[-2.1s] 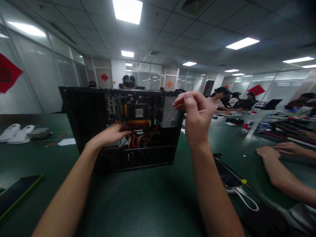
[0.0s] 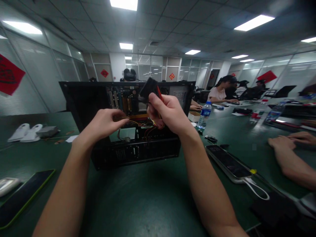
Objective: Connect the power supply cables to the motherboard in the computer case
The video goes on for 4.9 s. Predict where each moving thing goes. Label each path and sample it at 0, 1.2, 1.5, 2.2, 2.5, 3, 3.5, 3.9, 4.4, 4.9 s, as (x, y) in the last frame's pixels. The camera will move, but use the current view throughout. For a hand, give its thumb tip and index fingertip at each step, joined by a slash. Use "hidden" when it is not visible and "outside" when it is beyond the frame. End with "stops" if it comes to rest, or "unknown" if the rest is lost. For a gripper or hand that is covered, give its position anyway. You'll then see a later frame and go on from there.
multicolored power cable bundle with black connector: (154, 99) (160, 91) (159, 91) (152, 109) (154, 109) (168, 93) (158, 98) (156, 99) (156, 100) (154, 100)
yellow and black cable with white connector: (134, 122) (143, 123) (141, 124) (122, 147) (132, 148) (136, 124) (134, 130) (135, 125) (141, 127) (133, 123)
left hand: (130, 120)/(128, 119) (143, 124)/(143, 122) (140, 125)/(138, 124) (130, 127)/(131, 124) (131, 148)/(134, 141) (131, 125)/(134, 125) (129, 132)/(133, 132) (128, 126)/(135, 125) (139, 127)/(142, 125) (126, 126)/(126, 130)
right hand: (150, 93)/(154, 112) (154, 85)/(156, 108) (155, 84)/(155, 108) (145, 94)/(143, 110) (148, 91)/(146, 107) (169, 77)/(157, 96) (156, 83)/(149, 101) (153, 86)/(147, 103) stops

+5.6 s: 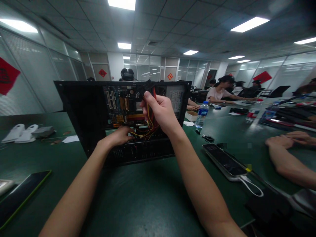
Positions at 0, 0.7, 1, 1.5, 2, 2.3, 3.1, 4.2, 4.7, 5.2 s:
multicolored power cable bundle with black connector: (150, 103) (143, 115) (141, 122) (141, 127) (137, 131) (140, 132) (139, 130) (138, 129) stops
left hand: (134, 138)/(137, 137) (135, 115)/(136, 109) (135, 117)/(134, 116) (135, 121)/(135, 120) (133, 122)/(133, 127) (137, 121)/(134, 129) (133, 124)/(132, 121) (132, 122)/(131, 123) (133, 122)/(134, 121) (130, 122)/(133, 112)
right hand: (144, 89)/(141, 108) (136, 103)/(138, 117) (135, 114)/(140, 123) (135, 120)/(137, 124) (133, 119)/(134, 124) (133, 119)/(137, 124) (134, 117)/(136, 122) (134, 118)/(137, 124) (134, 119)/(135, 124) (132, 119)/(132, 125)

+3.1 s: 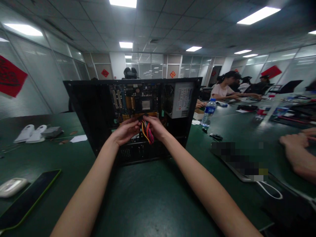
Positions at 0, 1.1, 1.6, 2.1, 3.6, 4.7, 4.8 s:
left hand: (140, 123)/(139, 120) (139, 121)/(138, 121) (140, 121)/(141, 120) (138, 121)/(140, 110) (139, 134)/(143, 114) (146, 130)/(147, 112) (145, 130)/(147, 113)
right hand: (141, 116)/(142, 120) (141, 117)/(144, 122) (141, 117)/(141, 123) (140, 117)/(139, 123) (140, 116)/(146, 125) (144, 119)/(144, 127) (143, 119)/(145, 128)

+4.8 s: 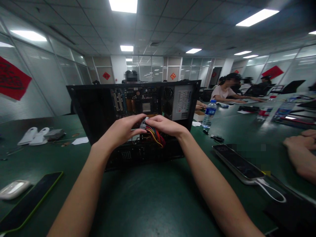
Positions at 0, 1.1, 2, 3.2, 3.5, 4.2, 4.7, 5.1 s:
multicolored power cable bundle with black connector: (153, 132) (150, 133) (147, 132) (146, 132) stops
left hand: (146, 133)/(147, 116) (143, 130)/(143, 119) (147, 127)/(147, 132) (143, 132)/(142, 137) (141, 132)/(141, 137) (141, 133)/(139, 138) (142, 131)/(141, 137) (144, 129)/(143, 131)
right hand: (144, 122)/(145, 130) (144, 124)/(136, 118) (149, 126)/(147, 125) (151, 130)/(149, 129) (151, 131)/(149, 129) (150, 131)/(147, 128) stops

